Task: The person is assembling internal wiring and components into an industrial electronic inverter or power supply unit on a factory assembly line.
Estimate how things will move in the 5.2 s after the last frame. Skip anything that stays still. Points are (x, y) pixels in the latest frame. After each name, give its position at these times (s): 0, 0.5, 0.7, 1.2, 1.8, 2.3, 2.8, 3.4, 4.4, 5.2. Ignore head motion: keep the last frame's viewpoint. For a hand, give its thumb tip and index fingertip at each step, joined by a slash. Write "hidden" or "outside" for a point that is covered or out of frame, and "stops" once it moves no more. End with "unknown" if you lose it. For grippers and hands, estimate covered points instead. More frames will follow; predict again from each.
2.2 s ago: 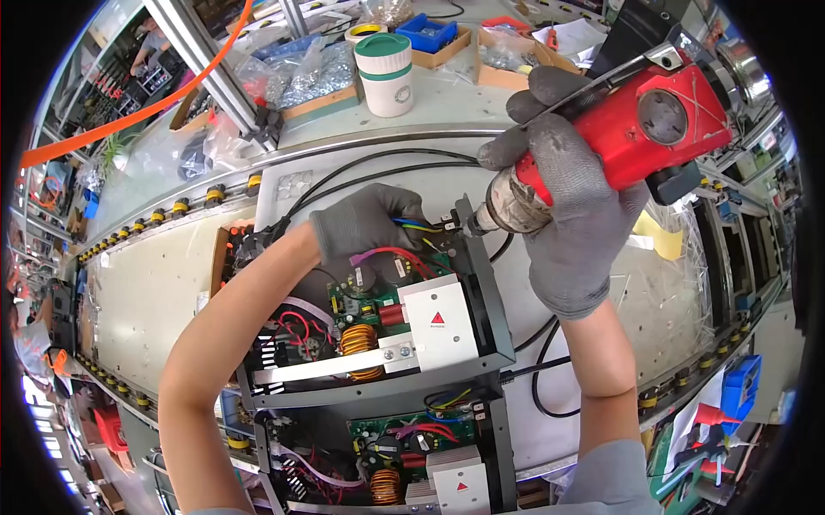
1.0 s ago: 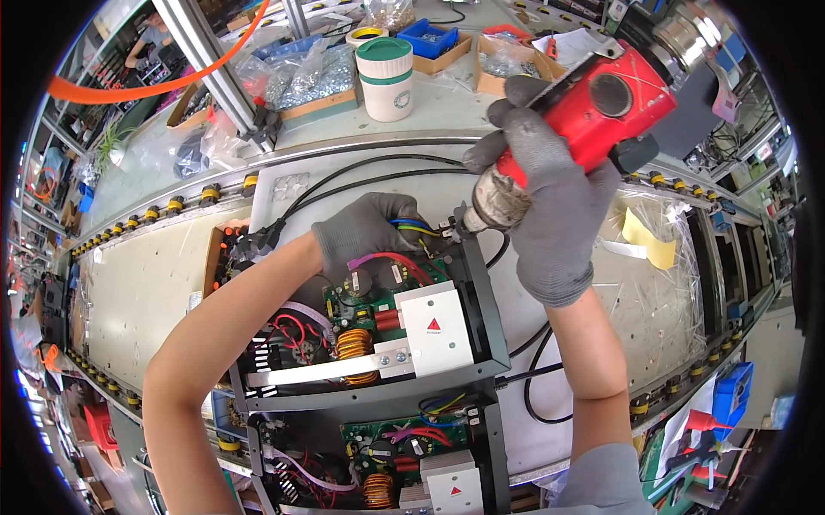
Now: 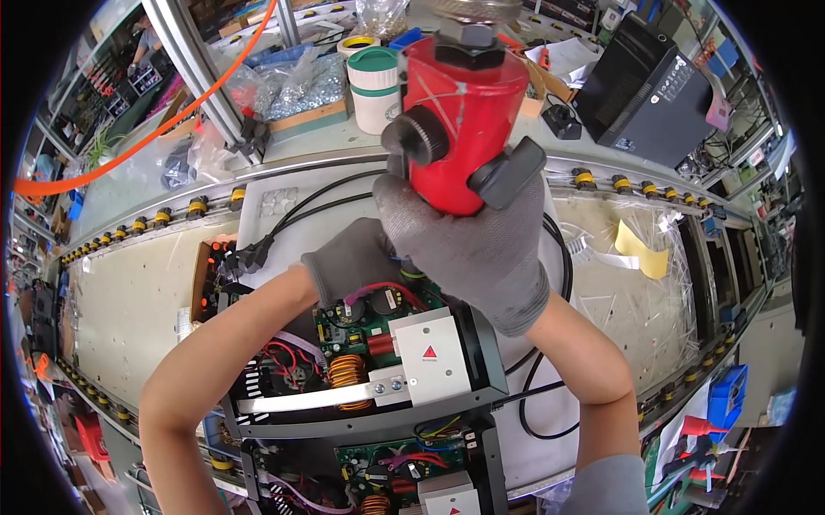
red pneumatic screwdriver: (458, 129) (447, 126) (443, 135) (457, 134) (495, 142) (538, 132) (498, 138) (508, 133) hidden hidden
open grey inverter unit with wiring: (367, 345) (368, 346) (367, 344) (370, 343) (370, 345) (368, 347) (368, 346) (364, 342) (355, 340) (342, 335)
left hand: (407, 278)/(420, 261) (404, 277)/(420, 260) (412, 272)/(429, 250) (411, 281)/(417, 260) (419, 276)/(424, 266) (414, 279)/(407, 270) (412, 278)/(414, 269) (398, 279)/(408, 273) (357, 240)/(373, 212) (211, 318)/(262, 330)
right hand: (384, 191)/(405, 149) (381, 181)/(397, 141) (376, 199)/(395, 160) (382, 189)/(400, 149) (405, 192)/(428, 143) (412, 169)/(446, 166) (409, 186)/(418, 132) (400, 171)/(429, 142) unknown

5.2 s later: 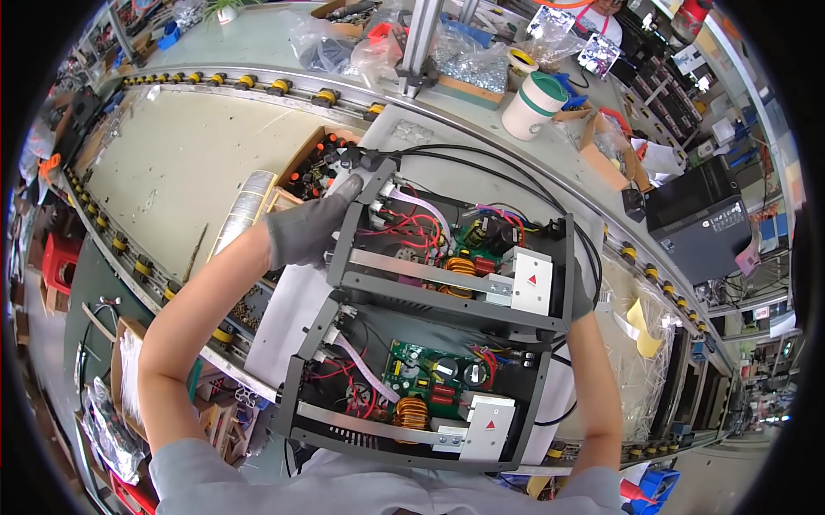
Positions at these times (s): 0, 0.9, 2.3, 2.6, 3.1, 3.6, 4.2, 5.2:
open grey inverter unit with wiring: (454, 255) (472, 222) (475, 253) (475, 253) (480, 241) (483, 228) (487, 229) (479, 217)
open grey inverter unit with wiring: (415, 389) (415, 389) (447, 377) (450, 366) (445, 375) stops
left hand: (358, 179)/(369, 221) (411, 135)/(419, 166) (351, 385)/(327, 320) (335, 375)/(334, 332) (289, 340)/(296, 282) (496, 188)/(509, 181) (523, 208)/(523, 206) (517, 211)/(526, 201)
right hand: (560, 243)/(536, 245) (580, 210)/(556, 204) (608, 342)/(585, 339) (586, 371)/(573, 372) (567, 258)/(572, 228) (565, 208)/(574, 204) (594, 201)/(597, 183) (526, 220)/(534, 209)

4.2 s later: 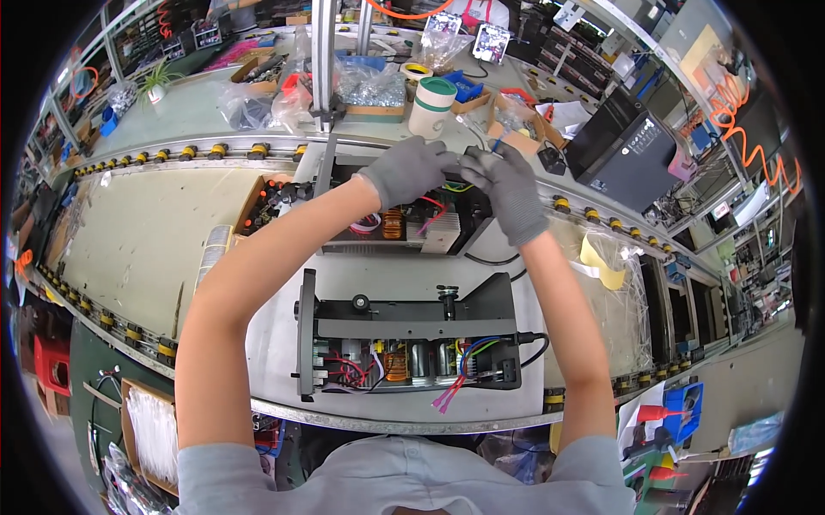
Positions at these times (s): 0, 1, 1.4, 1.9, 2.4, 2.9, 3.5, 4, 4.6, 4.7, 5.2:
open grey inverter unit with wiring: (402, 210) (396, 205) (396, 205) (394, 204) (392, 200) (383, 196) (381, 196) (394, 201) (412, 204) stops
left hand: (432, 188)/(432, 186) (429, 192)/(434, 182) (435, 186)/(437, 179) (436, 188)/(439, 182) (403, 181)/(415, 161) (406, 178)/(410, 175) (408, 179)/(411, 175) (417, 173)/(412, 155) (469, 151)/(473, 139) (470, 163)/(476, 147) (476, 174)/(465, 160)
right hand: (487, 160)/(490, 147) (439, 197)/(443, 186) (445, 192)/(448, 185) (448, 193)/(454, 192) (460, 194)/(467, 196) (464, 196)/(472, 195) (460, 194)/(468, 194) (463, 173)/(463, 161) (476, 166)/(471, 155) (491, 159)/(485, 145) (481, 167)/(479, 160)

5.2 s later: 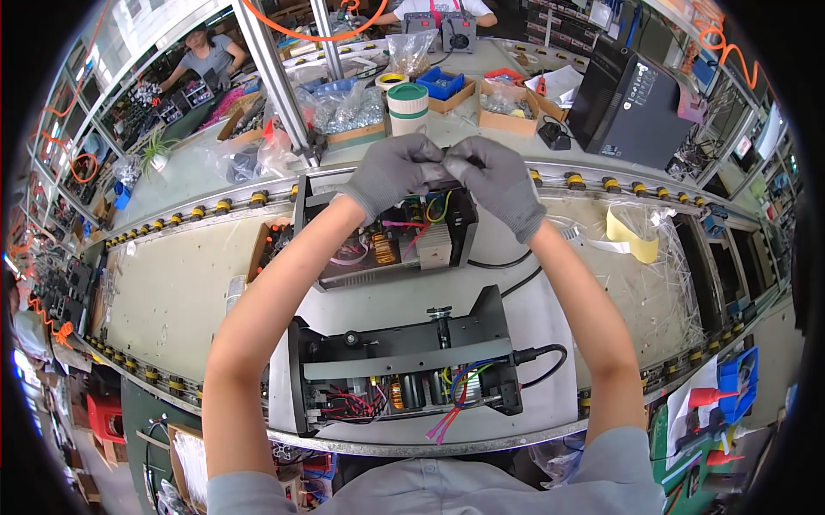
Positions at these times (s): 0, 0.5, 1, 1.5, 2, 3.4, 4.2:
left hand: (448, 180)/(435, 167) (440, 223)/(436, 220) (451, 225)/(445, 222) (458, 222)/(449, 215) (447, 222)/(440, 221) (441, 220)/(438, 213) (414, 205)/(420, 195)
right hand: (452, 170)/(451, 163) (460, 171)/(465, 162) (466, 174)/(469, 163) (461, 173)/(463, 163) (457, 175)/(457, 164) stops

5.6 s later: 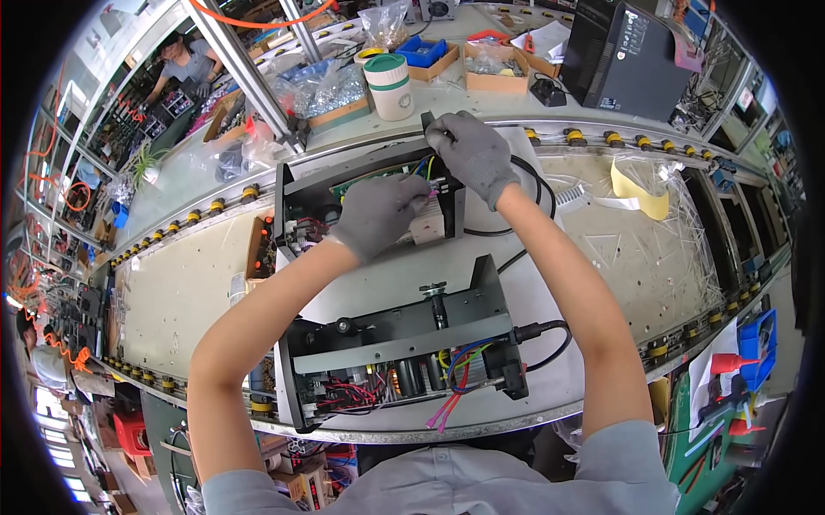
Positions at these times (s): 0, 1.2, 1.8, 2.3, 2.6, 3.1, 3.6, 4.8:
left hand: (421, 201)/(419, 196) (428, 201)/(428, 194) (380, 226)/(409, 217) (409, 218)/(415, 211) (409, 191)/(412, 185) (419, 198)/(418, 184) (422, 195)/(421, 188) (417, 260)/(429, 232)
right hand: (433, 136)/(436, 133) (436, 131)/(440, 130) (436, 133)/(438, 130) (433, 132)/(435, 130) (433, 133)/(435, 132) (432, 132)/(434, 130) (433, 132)/(433, 131) (451, 136)/(442, 126)

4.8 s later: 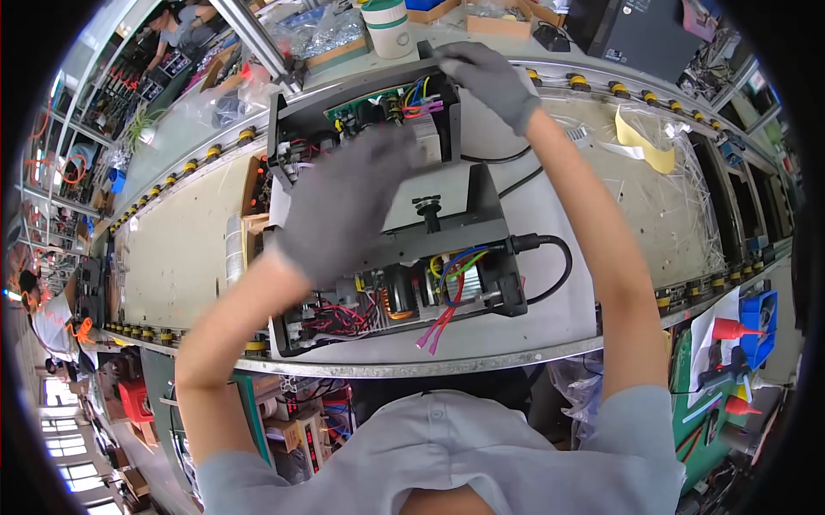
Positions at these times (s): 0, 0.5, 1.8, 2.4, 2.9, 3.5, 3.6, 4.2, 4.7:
open grey inverter unit with wiring: (397, 264) (395, 277) (395, 285) stops
left hand: (409, 169)/(422, 141) (461, 331)/(476, 321) (480, 298)/(474, 292) (438, 304)/(433, 284) (442, 287)/(443, 276) (462, 297)/(466, 287) (462, 300)/(468, 290) (460, 312)/(472, 297) (464, 299)/(462, 299)
right hand: (446, 60)/(439, 53) (572, 201)/(551, 183) (498, 234)/(489, 204) (497, 232)/(491, 200) (500, 234)/(496, 200) (500, 237)/(492, 204) stops

